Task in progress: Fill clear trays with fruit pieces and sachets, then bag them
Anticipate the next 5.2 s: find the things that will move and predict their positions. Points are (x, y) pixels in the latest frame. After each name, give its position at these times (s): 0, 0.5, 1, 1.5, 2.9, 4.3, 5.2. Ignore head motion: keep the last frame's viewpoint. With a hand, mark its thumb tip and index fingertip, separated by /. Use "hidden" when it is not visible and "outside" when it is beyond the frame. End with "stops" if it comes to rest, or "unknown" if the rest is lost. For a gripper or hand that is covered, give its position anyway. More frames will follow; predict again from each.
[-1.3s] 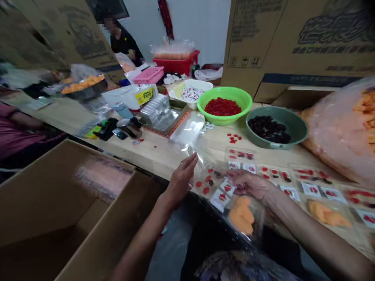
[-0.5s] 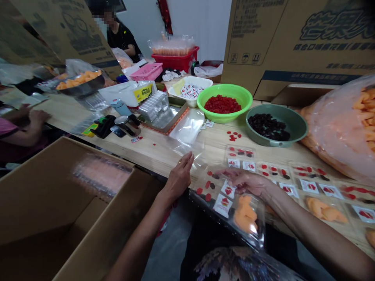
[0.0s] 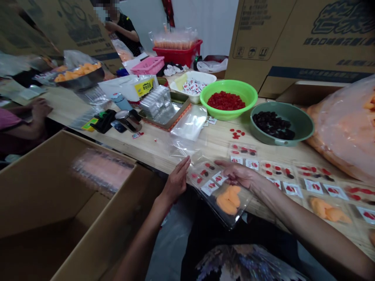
clear tray of fruit pieces and sachets: (218, 190) (210, 187) (218, 190) (215, 185) (206, 179) (206, 164) (210, 163)
clear plastic bag: (193, 158) (188, 157) (186, 156) (187, 155) (191, 152) (194, 145) (197, 147)
left hand: (183, 174)/(192, 161) (181, 174)/(189, 158) (177, 173)/(184, 154) (177, 175)/(188, 159) (180, 151)/(182, 155) unknown
right hand: (224, 176)/(215, 164) (216, 172)/(207, 157) (221, 175)/(208, 161) (219, 173)/(208, 156) (211, 166)/(205, 152) (213, 160)/(207, 146) (219, 157)/(213, 142)

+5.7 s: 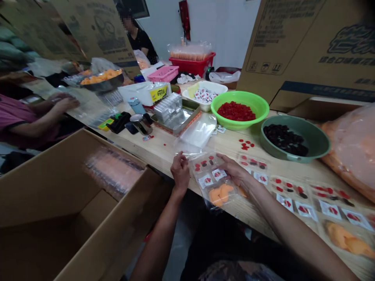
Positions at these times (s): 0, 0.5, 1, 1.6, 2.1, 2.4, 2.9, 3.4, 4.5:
clear tray of fruit pieces and sachets: (214, 181) (208, 178) (212, 177) (224, 199) (218, 210) (219, 205) (218, 195) (223, 200) (229, 192)
clear plastic bag: (200, 158) (196, 157) (199, 155) (200, 162) (204, 159) (201, 160) (200, 164) (204, 169) (219, 178)
left hand: (186, 162)/(187, 159) (195, 163)/(190, 159) (191, 158)/(188, 154) (188, 162)/(190, 164) (204, 174)/(201, 175) (197, 166)/(199, 166) (195, 166)/(201, 159) (190, 170)/(202, 159) (197, 175)/(207, 163)

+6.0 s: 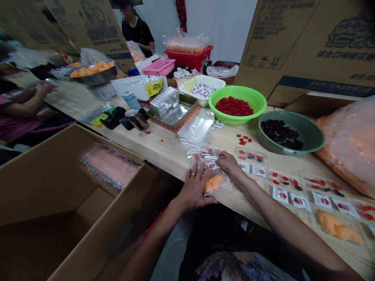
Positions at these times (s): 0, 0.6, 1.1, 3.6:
clear tray of fruit pieces and sachets: (209, 172) (202, 168) (205, 163) (89, 209)
clear plastic bag: (208, 168) (202, 166) (205, 163) (89, 209)
left hand: (214, 202)/(211, 170) (213, 193)/(206, 175) (204, 183)/(204, 183) (91, 218)/(96, 210)
right hand: (216, 163)/(214, 158) (209, 173)/(204, 170) (219, 198)/(207, 194) (149, 193)/(123, 191)

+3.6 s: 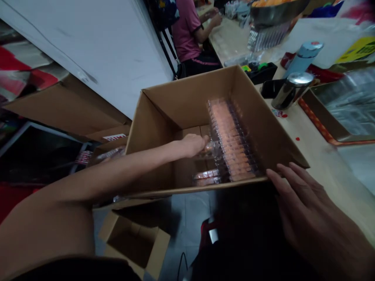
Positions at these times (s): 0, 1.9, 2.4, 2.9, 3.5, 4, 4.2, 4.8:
clear tray of fruit pieces and sachets: (210, 146) (171, 177) (175, 182) hidden hidden hidden hidden hidden
clear plastic bag: (210, 146) (171, 177) (175, 182) hidden hidden hidden hidden hidden
left hand: (200, 149)/(203, 144) (170, 180)/(173, 179) unknown

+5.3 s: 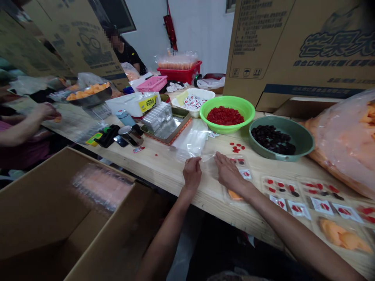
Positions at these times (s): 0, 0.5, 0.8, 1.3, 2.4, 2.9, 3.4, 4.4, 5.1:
clear tray of fruit pieces and sachets: (237, 176) (237, 176) (237, 176) (234, 179) (239, 192) (257, 214) (248, 207) (234, 194) (228, 195)
clear plastic bag: (196, 155) (195, 157) (195, 153) (200, 156) (210, 157) (220, 171) (239, 180) (230, 184) (228, 194)
left hand: (197, 162)/(201, 160) (198, 169)/(207, 165) (197, 170)/(203, 155) (203, 171)/(209, 160) (208, 177)/(217, 165) (203, 178)/(215, 163) (211, 187)/(227, 171) (231, 221)/(231, 184) (235, 224)/(233, 201)
right hand: (224, 174)/(214, 157) (221, 174)/(215, 158) (251, 164)/(247, 153) (243, 171)/(239, 163) (239, 178)/(230, 162) (251, 192)/(238, 171) unknown

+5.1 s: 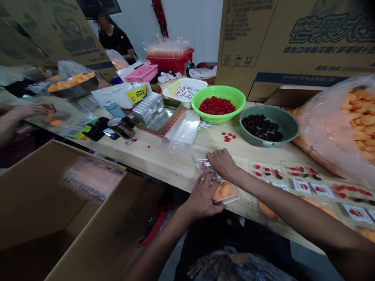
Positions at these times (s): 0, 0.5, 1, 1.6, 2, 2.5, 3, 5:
clear tray of fruit pieces and sachets: (216, 180) (199, 160) (199, 171) (153, 146) (149, 143) stops
clear plastic bag: (214, 178) (199, 160) (199, 171) (156, 147) (150, 143) stops
clear tray of fruit pieces and sachets: (271, 187) (271, 187) (271, 187) (271, 187) (265, 186) (222, 162) (226, 162) (225, 164)
clear plastic bag: hidden hidden hidden hidden (184, 128) (189, 135) stops
left hand: (223, 206)/(221, 186) (204, 182)/(202, 175) (203, 199)/(206, 189) (167, 158)/(167, 157) (180, 147)/(182, 137) (194, 151)/(197, 146) (219, 170)/(222, 158) (164, 124)/(163, 122)
right hand: (212, 159)/(210, 158) (211, 186)/(202, 180) (211, 208)/(200, 205) (225, 182)/(217, 178) (261, 191)/(259, 174) (217, 166)/(220, 151) (245, 166)/(244, 151) unknown

